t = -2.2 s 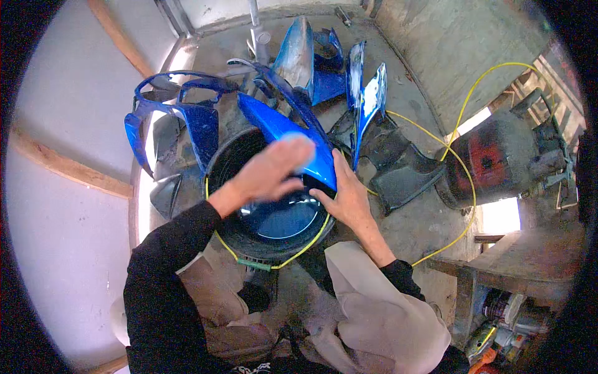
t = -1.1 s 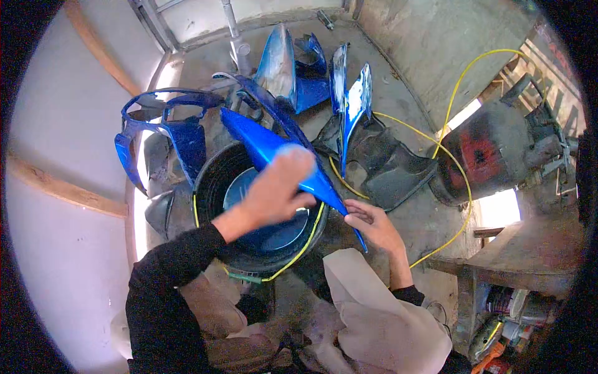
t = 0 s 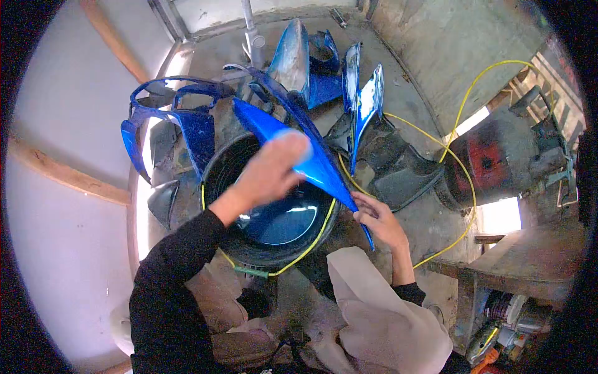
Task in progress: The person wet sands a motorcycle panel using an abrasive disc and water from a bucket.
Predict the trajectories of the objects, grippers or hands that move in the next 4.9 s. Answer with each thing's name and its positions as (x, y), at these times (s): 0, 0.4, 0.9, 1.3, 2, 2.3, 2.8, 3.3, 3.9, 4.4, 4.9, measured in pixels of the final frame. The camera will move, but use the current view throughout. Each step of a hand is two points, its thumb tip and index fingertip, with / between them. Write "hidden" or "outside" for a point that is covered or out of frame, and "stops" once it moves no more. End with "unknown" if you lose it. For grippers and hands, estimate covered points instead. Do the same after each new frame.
round abrasive sanding disc: (292, 147) (291, 150) (260, 126) (259, 126) (308, 177) (246, 117) (263, 132) (301, 163) (287, 145) (263, 124) (257, 118)
left hand: (301, 175)/(306, 141) (300, 181)/(304, 143) (278, 145)/(272, 112) (285, 156)/(280, 118) (310, 212)/(321, 169) (266, 128)/(255, 101) (290, 162)/(281, 122) (311, 207)/(319, 164) (306, 183)/(303, 147) (287, 147)/(280, 117) (278, 139)/(272, 108)
right hand: (353, 214)/(352, 191) (341, 202)/(346, 173) (330, 186)/(340, 162) (331, 184)/(341, 162) unknown

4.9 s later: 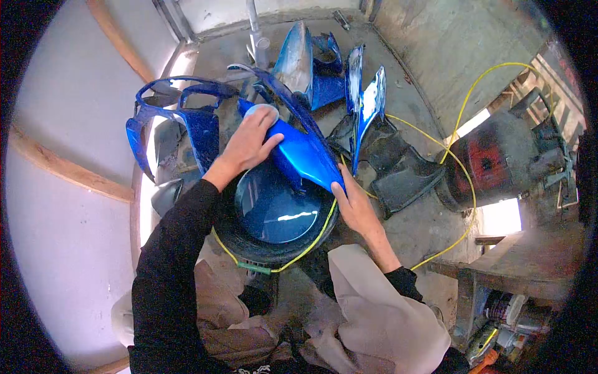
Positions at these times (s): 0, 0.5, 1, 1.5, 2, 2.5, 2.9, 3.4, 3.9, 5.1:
round abrasive sanding disc: (262, 118) (264, 125) (290, 145) (286, 145) (283, 144) (313, 176) (306, 171) (304, 162) (291, 148) (253, 121)
left hand: (282, 138)/(277, 109) (285, 149)/(277, 113) (307, 181)/(309, 140) (272, 145)/(275, 141) (281, 129)/(276, 129) (299, 188)/(327, 180) (288, 182)/(317, 172) (298, 174)/(313, 163) (285, 163)/(303, 149) (259, 131)/(268, 115)

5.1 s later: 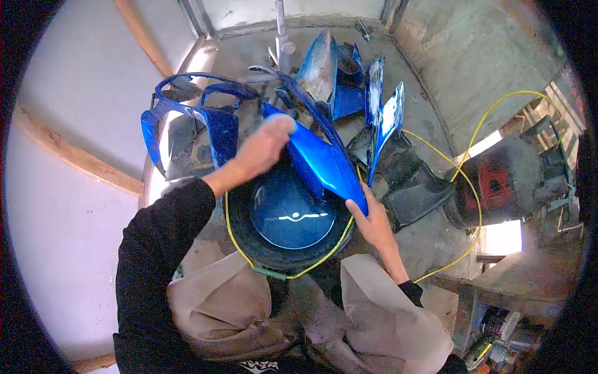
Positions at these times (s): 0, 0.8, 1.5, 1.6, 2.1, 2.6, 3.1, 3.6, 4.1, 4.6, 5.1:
round abrasive sanding disc: (279, 127) (288, 128) (319, 162) (332, 189) (298, 140) (309, 142) (339, 169) (346, 183) (350, 199) (346, 204) (327, 176)
left hand: (285, 138)/(294, 123) (290, 138)/(301, 126) (316, 178)/(330, 163) (322, 203)/(345, 191) (299, 152)/(312, 138) (310, 156)/(321, 140) (337, 185)/(353, 170) (339, 197)/(353, 183) (343, 209)/(359, 200) (335, 214)/(357, 205) (318, 185)/(336, 174)
right hand: (347, 200)/(362, 179) (347, 200)/(361, 181) (348, 200)/(362, 180) (347, 201)/(363, 181) (346, 204)/(363, 181) (350, 206)/(367, 181) (374, 230)/(378, 204) (372, 231)/(373, 207) (372, 229)/(372, 203) (372, 231)/(372, 203) (350, 200)/(363, 173)

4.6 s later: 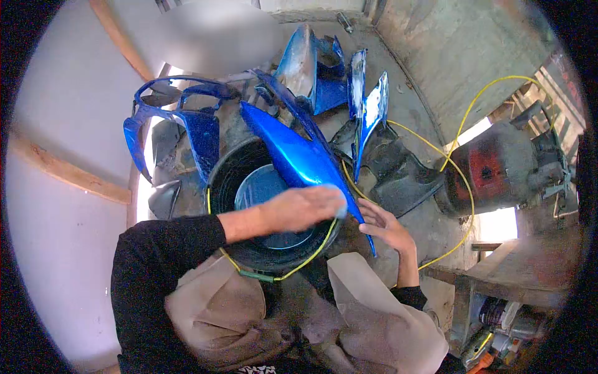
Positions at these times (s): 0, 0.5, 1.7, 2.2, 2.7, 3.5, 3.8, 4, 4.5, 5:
round abrasive sanding disc: (330, 201) (308, 173) (270, 130) (286, 147) (296, 162) (302, 163) (299, 143) (341, 209) (336, 198) (326, 185)
left hand: (319, 212)/(341, 202) (299, 183)/(317, 171) (275, 140)/(284, 127) (285, 160)/(299, 147) (289, 173)/(306, 163) (297, 178)/(315, 162) (299, 157)/(311, 138) (329, 219)/(355, 208) (321, 208)/(346, 199) (315, 196)/(336, 185)
right hand: (359, 227)/(359, 198) (333, 196)/(347, 168) (330, 195)/(346, 171) (331, 194)/(346, 172) (331, 194)/(346, 174) (338, 192)/(346, 174) (355, 202)/(352, 190) (362, 197)/(351, 192) (363, 199)/(353, 195) (346, 206)/(350, 199)

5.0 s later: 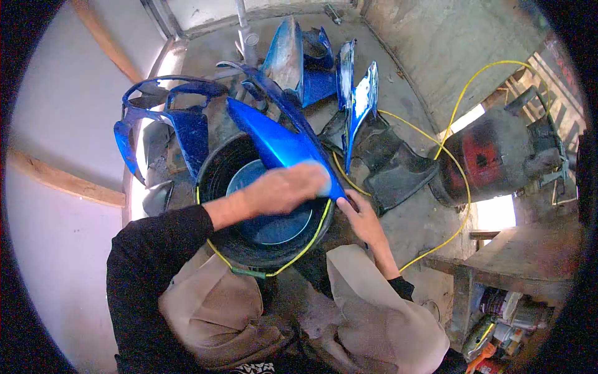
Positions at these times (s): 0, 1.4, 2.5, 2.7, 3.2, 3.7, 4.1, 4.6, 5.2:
round abrasive sanding disc: (314, 178) (303, 180) (285, 150) (255, 123) (261, 125) (261, 132) (246, 120) (251, 124) (293, 162)
left hand: (303, 189)/(324, 177) (292, 197)/(313, 176) (280, 165)/(297, 151) (262, 132)/(268, 118) (265, 136)/(273, 121) (263, 147)/(272, 130) (252, 128)/(261, 112) (253, 134)/(262, 118) (286, 178)/(301, 162)

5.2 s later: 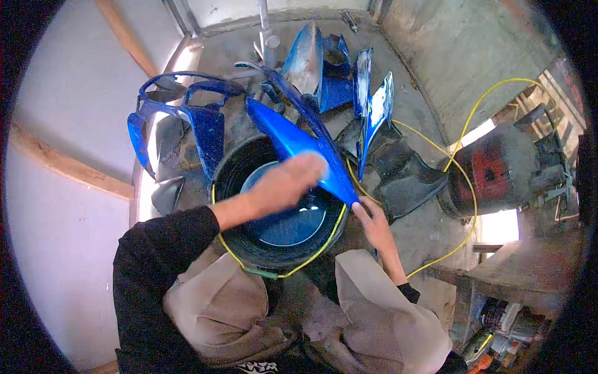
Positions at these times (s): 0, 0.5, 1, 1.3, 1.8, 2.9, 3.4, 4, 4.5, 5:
glossy blue pointed motorcycle panel: (306, 151) (305, 150) (305, 150) (306, 151) (307, 150) (305, 151) (305, 149) (307, 150) (314, 156) (320, 158)
round abrasive sanding disc: (312, 166) (316, 173) (317, 171) (295, 137) (324, 165) (321, 178) (325, 180) (321, 173) (319, 154) (314, 146)
left hand: (304, 181)/(321, 167) (310, 186)/(325, 172) (310, 185)/(324, 171) (297, 150)/(309, 132) (321, 181)/(335, 164) (321, 218)/(336, 178) (323, 216)/(340, 176) (317, 207)/(334, 171) (324, 186)/(334, 150) (329, 177)/(329, 139)
right hand: (353, 203)/(354, 199) (352, 203)/(354, 199) (353, 203)/(355, 199) (352, 204)/(354, 199) (353, 203)/(356, 198) (353, 203)/(354, 199) (352, 203)/(354, 198) (353, 203)/(352, 200) (368, 200)/(357, 197) (372, 217)/(369, 201)

